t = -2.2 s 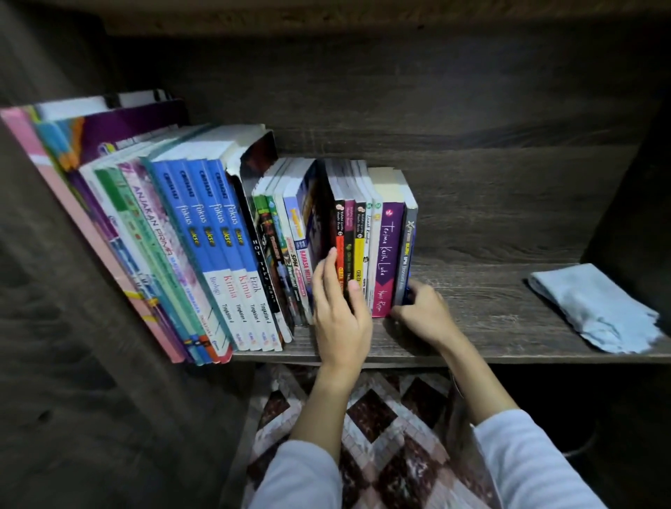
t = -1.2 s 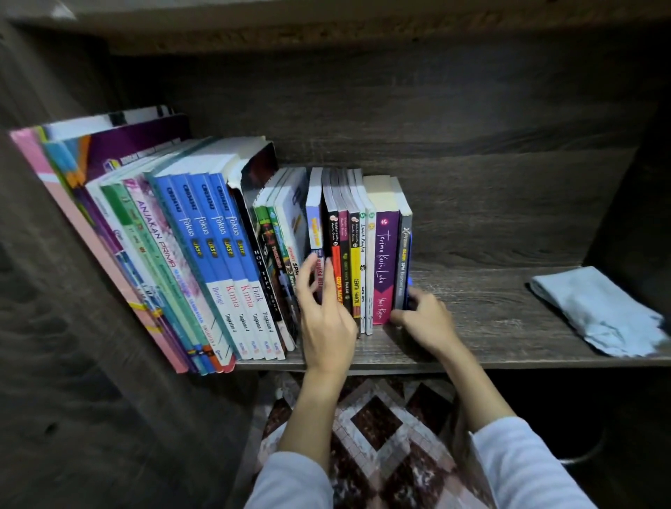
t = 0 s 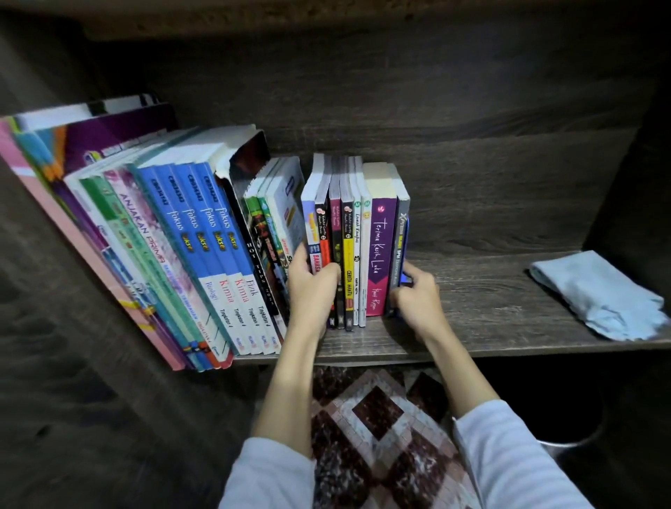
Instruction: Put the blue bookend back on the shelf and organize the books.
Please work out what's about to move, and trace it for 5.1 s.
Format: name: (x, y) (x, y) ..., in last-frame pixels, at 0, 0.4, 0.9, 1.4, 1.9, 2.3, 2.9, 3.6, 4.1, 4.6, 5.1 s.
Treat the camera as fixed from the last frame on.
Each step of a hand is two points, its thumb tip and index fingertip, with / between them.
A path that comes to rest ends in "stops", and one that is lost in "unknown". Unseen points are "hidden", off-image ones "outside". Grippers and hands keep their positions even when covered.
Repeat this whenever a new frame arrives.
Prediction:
bunch of small paperback books: (356, 239) (350, 239) (339, 242) (340, 241) (341, 241) (340, 240) (339, 243) (340, 240) stops
left hand: (336, 273)/(337, 245) (331, 287)/(323, 284) (325, 282)/(302, 289) (324, 282)/(304, 295) (301, 293)/(301, 295) (314, 294)/(308, 302) (337, 316)/(319, 317) (340, 319)/(317, 315) (342, 321)/(332, 320) (347, 308)/(341, 309) (347, 309)/(341, 307)
right hand: (390, 298)/(382, 259) (387, 303)/(385, 251) (386, 309)/(376, 277) (387, 308)/(386, 271) (385, 304)/(390, 278) (362, 303)/(390, 278) (355, 315)/(356, 308) (352, 310)/(356, 310) (381, 290)/(374, 294) (382, 311)/(383, 276) (391, 313)/(379, 283)

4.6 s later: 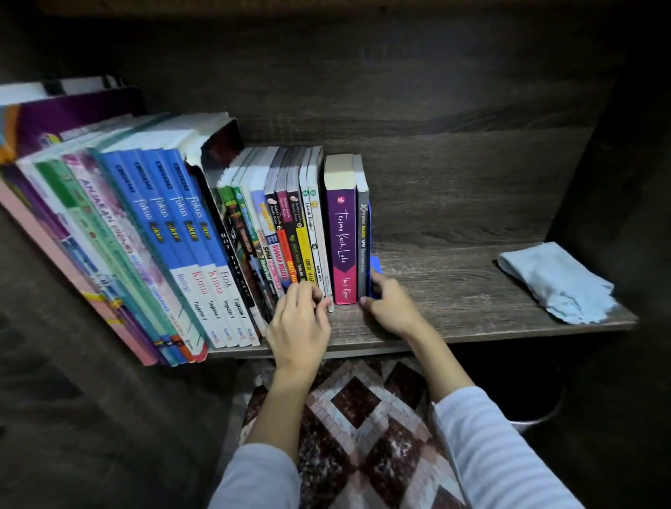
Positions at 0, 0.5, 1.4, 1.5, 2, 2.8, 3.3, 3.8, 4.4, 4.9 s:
blue bookend: (374, 265) (373, 264) (376, 271) (377, 271) (377, 269) (382, 278) stops
left hand: (325, 299)/(318, 300) (324, 299)/(318, 298) (323, 303)/(269, 274) (321, 302)/(271, 272) (320, 304)/(286, 264) (296, 268)/(250, 177) (294, 263)/(260, 168) (290, 267)/(261, 183) (308, 270)/(264, 176) (308, 267)/(254, 188)
right hand: (359, 302)/(360, 268) (368, 304)/(356, 275) (359, 264)/(352, 257) (359, 266)/(351, 257) (360, 264)/(352, 257) (300, 310)/(377, 262) (300, 314)/(377, 263) (300, 313)/(377, 260) (314, 314)/(375, 257) (328, 315)/(369, 259)

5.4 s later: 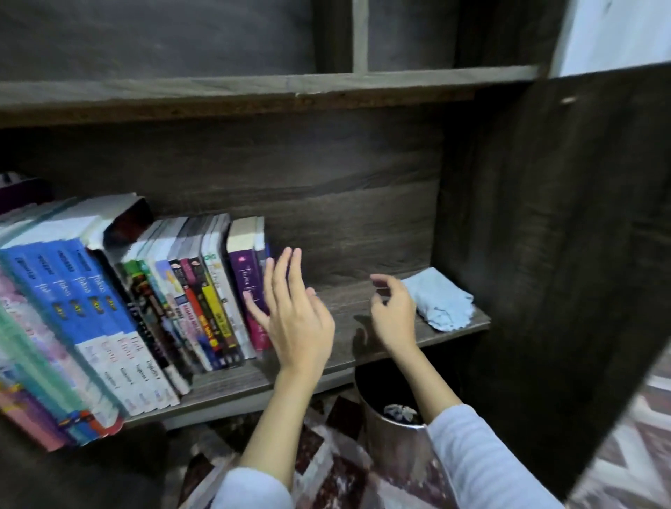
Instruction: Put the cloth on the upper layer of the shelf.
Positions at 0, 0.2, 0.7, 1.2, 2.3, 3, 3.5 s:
light blue folded cloth: (439, 298) (439, 298) (439, 295) (438, 302) (521, 76) (459, 33) (449, 59)
left hand: (310, 291)/(295, 252) (356, 286)/(350, 260) (404, 274)/(389, 268) (422, 295)/(415, 295) (478, 78)/(469, 59) (425, 22)/(411, 21) (417, 45)/(400, 45)
right hand: (376, 299)/(369, 280) (434, 288)/(438, 282) (452, 294)/(486, 314) (448, 304)/(485, 316) (562, 94)/(589, 68) (484, 29)/(474, 39) (474, 45)/(468, 57)

